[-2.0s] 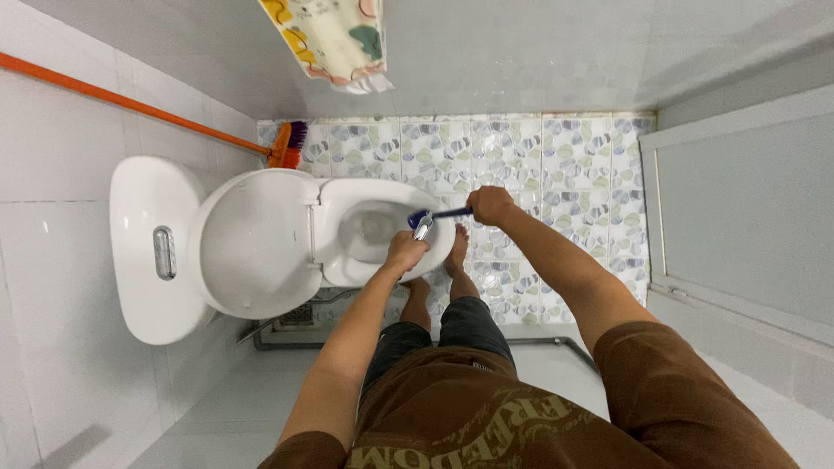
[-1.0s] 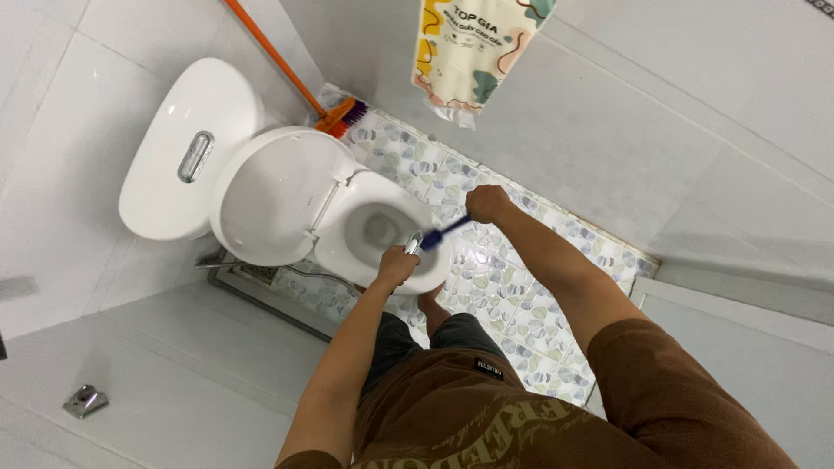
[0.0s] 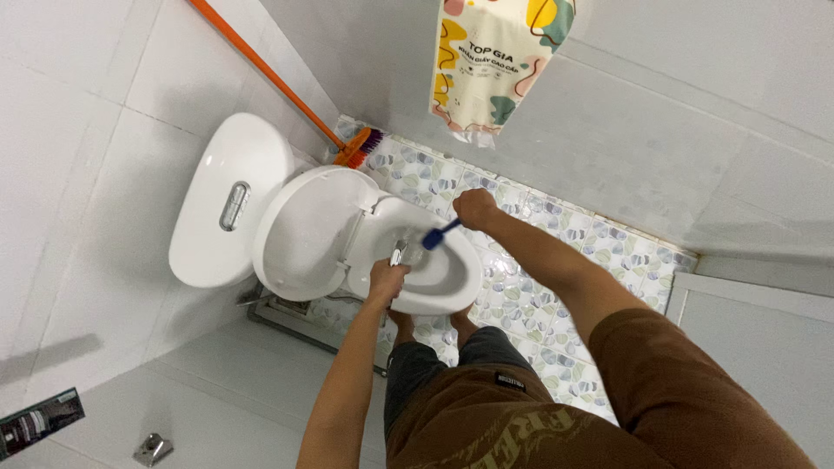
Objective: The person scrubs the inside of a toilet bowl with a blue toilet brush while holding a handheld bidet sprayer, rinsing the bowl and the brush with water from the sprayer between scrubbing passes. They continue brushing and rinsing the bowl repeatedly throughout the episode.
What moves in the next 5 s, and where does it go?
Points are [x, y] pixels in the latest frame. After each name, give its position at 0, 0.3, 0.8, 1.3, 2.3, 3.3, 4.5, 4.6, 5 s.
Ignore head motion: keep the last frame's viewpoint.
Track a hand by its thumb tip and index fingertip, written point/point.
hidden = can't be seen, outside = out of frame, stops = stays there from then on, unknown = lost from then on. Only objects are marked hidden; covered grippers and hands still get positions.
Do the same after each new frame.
blue toilet brush: [446, 229] [409, 231] [408, 235] [408, 236] [417, 222] [423, 227] [434, 228] [424, 228] [470, 251]
chrome handheld bidet sprayer: [395, 258] [385, 261] [383, 255] [366, 256] [364, 249] [357, 252] [364, 247] [369, 247] [397, 248]
left hand: [408, 268]/[402, 274] [399, 271]/[393, 278] [395, 265]/[389, 271] [381, 265]/[375, 269] [378, 261]/[373, 265] [367, 265]/[359, 269] [375, 260]/[365, 265] [379, 261]/[371, 266] [400, 261]/[395, 266]
right hand: [468, 218]/[466, 214] [431, 223]/[432, 225] [425, 227]/[426, 228] [427, 227]/[427, 229] [447, 237]/[450, 231] [445, 254]/[451, 250] [451, 253]/[459, 251] [446, 253]/[453, 251] [493, 276]/[499, 274]

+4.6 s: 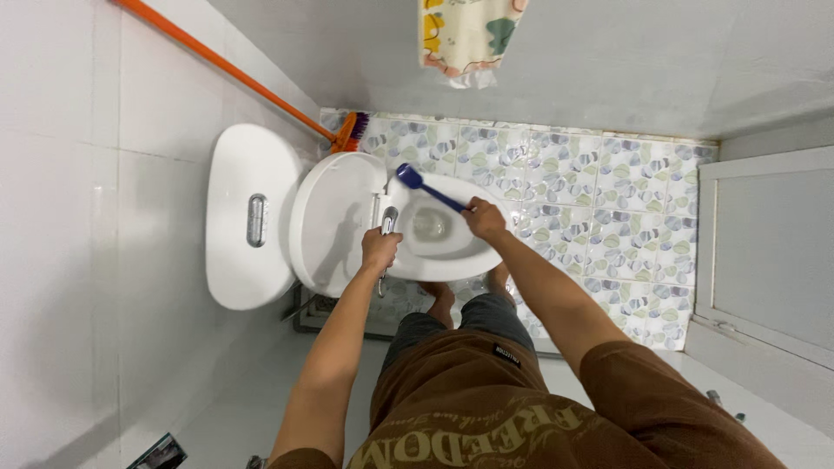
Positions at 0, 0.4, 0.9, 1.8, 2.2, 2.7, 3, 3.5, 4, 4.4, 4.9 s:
blue toilet brush: [434, 193] [486, 203] [487, 205] [519, 218] [476, 199] [502, 221] [523, 239] [519, 236] [510, 258] [447, 275] [447, 266]
chrome handheld bidet sprayer: [387, 225] [414, 219] [428, 222] [457, 231] [464, 242] [473, 251] [478, 260] [474, 268] [450, 281] [417, 290] [386, 290]
left hand: [401, 236]/[394, 243] [421, 231]/[418, 237] [439, 234]/[434, 240] [469, 242]/[462, 246] [476, 252]/[471, 257] [484, 262]/[477, 269] [487, 272]/[480, 279] [484, 283]/[478, 288] [461, 294]/[455, 300] [430, 299]/[427, 305] [400, 296]/[396, 303]
right hand: [463, 211]/[468, 207] [516, 220]/[520, 216] [519, 222]/[523, 216] [552, 232]/[555, 227] [509, 210]/[509, 204] [540, 229]/[540, 224] [561, 240]/[562, 235] [558, 251]/[560, 245] [548, 259]/[550, 253] [484, 273]/[484, 266] [485, 261]/[486, 255]

